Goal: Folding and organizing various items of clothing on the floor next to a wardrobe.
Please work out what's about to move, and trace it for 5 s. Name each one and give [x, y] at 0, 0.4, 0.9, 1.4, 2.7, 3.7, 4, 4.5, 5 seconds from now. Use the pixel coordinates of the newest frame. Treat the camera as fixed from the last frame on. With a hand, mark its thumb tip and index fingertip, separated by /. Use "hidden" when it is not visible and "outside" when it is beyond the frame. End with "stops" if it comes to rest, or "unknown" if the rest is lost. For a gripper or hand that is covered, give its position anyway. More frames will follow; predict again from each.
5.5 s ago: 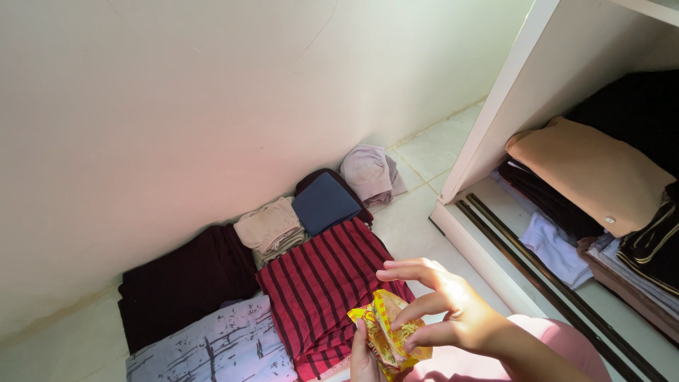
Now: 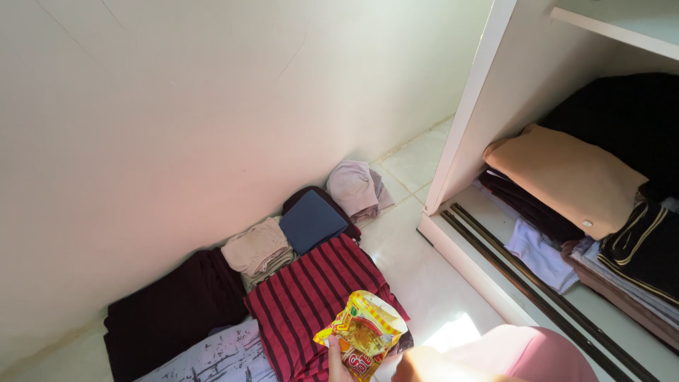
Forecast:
yellow snack packet: hidden [367, 338] [384, 339] [389, 332] [389, 340] stops

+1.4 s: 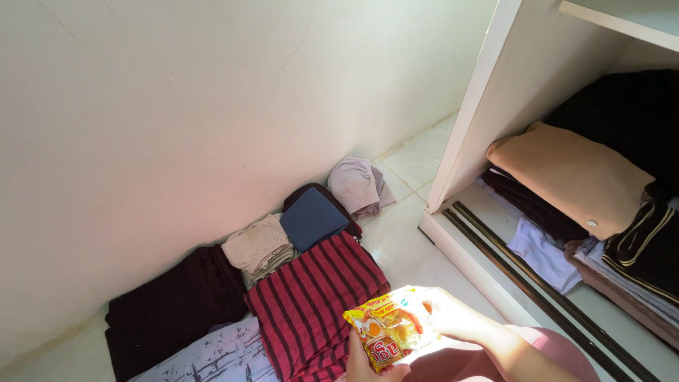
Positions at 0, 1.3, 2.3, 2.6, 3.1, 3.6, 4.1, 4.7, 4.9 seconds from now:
left hand: [403, 366]/[370, 311] [392, 358]/[354, 320] [396, 353]/[357, 317] [399, 356]/[357, 318] [404, 359]/[360, 321] [406, 357]/[359, 318] [406, 351]/[362, 313] [403, 350]/[368, 309] [404, 353]/[372, 311]
right hand: [410, 326]/[394, 308] [395, 323]/[388, 314] [398, 321]/[381, 304] [397, 321]/[380, 302] [396, 328]/[379, 302] [396, 329]/[378, 302] [396, 325]/[377, 299] [412, 340]/[401, 319] [417, 337]/[408, 321]

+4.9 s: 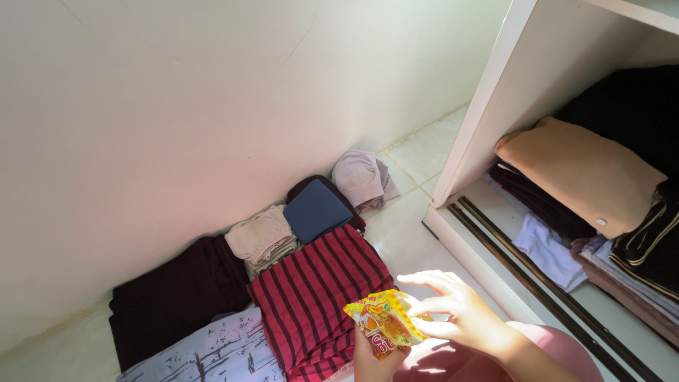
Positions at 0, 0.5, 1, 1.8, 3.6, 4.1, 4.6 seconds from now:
yellow snack packet: [386, 322] [394, 320] [401, 322] [406, 325] hidden hidden [422, 307]
left hand: [406, 346]/[375, 303] [409, 357]/[385, 305] [414, 361]/[397, 309] [414, 362]/[400, 309] unknown

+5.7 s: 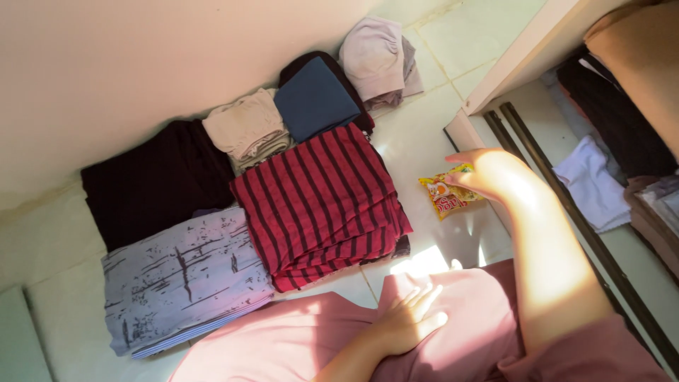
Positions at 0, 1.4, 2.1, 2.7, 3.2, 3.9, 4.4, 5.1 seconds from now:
red and black striped garment: [320, 206] [324, 226] [341, 240] [352, 249] [327, 214] [325, 211] [315, 208] [328, 204]
left hand: [442, 320]/[438, 288] [278, 221]/[282, 204] [213, 275]/[211, 240] [139, 255]/[105, 213] [279, 220]/[258, 200] [276, 207]/[272, 201] [233, 153]/[224, 147] [320, 197]/[303, 165]
right hand: [448, 183]/[451, 160] [521, 267]/[523, 213] [427, 189]/[401, 162] [482, 163]/[456, 124] [364, 216]/[351, 187] [334, 245]/[321, 212] [360, 118]/[356, 108] [316, 215]/[314, 182]

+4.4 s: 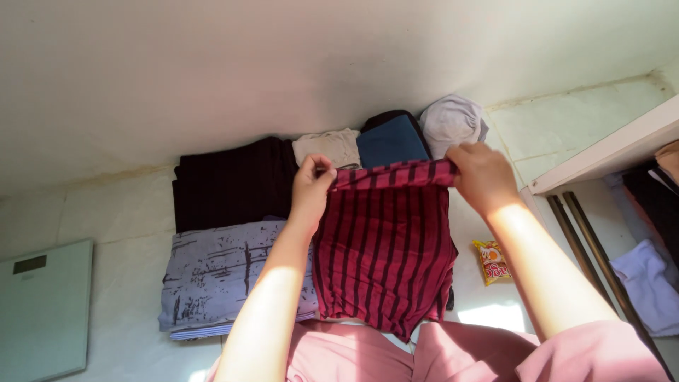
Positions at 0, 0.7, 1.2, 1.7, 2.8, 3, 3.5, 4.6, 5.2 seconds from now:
red and black striped garment: [385, 240] [391, 240] [386, 242] [390, 254] [398, 296] [414, 311] [428, 338] [398, 235] [405, 265]
left hand: [334, 173]/[330, 166] [386, 232]/[380, 200] [349, 209]/[324, 185] [368, 219]/[372, 202] [418, 333]/[411, 334] [395, 338]/[388, 318] [356, 353]/[370, 332] [342, 290]/[350, 285] [345, 334]/[353, 320]
right hand: [452, 172]/[451, 162] [381, 247]/[387, 217] [446, 216]/[452, 205] [407, 225]/[423, 182] [425, 305]/[415, 287] [433, 320]/[428, 302] [485, 343]/[471, 306] [456, 299]/[441, 274] [484, 312]/[481, 304]

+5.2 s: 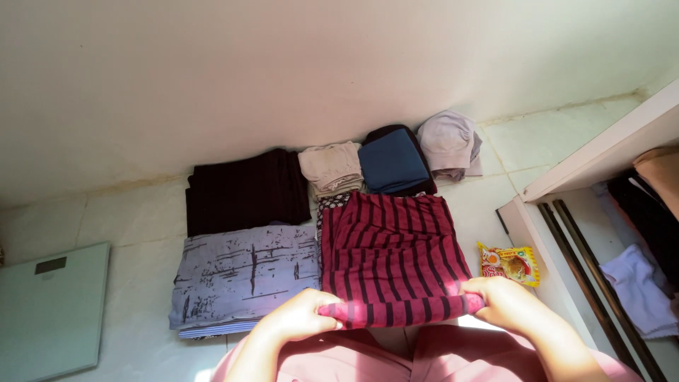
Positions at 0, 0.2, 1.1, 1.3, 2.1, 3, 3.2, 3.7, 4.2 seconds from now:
red and black striped garment: [395, 263] [394, 261] [389, 228] [390, 233] [391, 239] [191, 242] [219, 279] [217, 275] [228, 274]
left hand: [338, 329]/[346, 316] [337, 310]/[352, 301] [353, 226]/[338, 209] [388, 245]/[379, 216] [360, 263]/[368, 236] [178, 254]/[198, 227] [192, 323]/[212, 279] [258, 281]/[240, 247] [247, 279]/[222, 242]
right hand: [470, 307]/[468, 300] [471, 301]/[463, 293] [419, 209]/[437, 187] [386, 238]/[391, 209] [441, 263]/[414, 232] [292, 247]/[269, 233] [287, 302]/[260, 283] [241, 297]/[242, 253] [265, 301]/[274, 251]

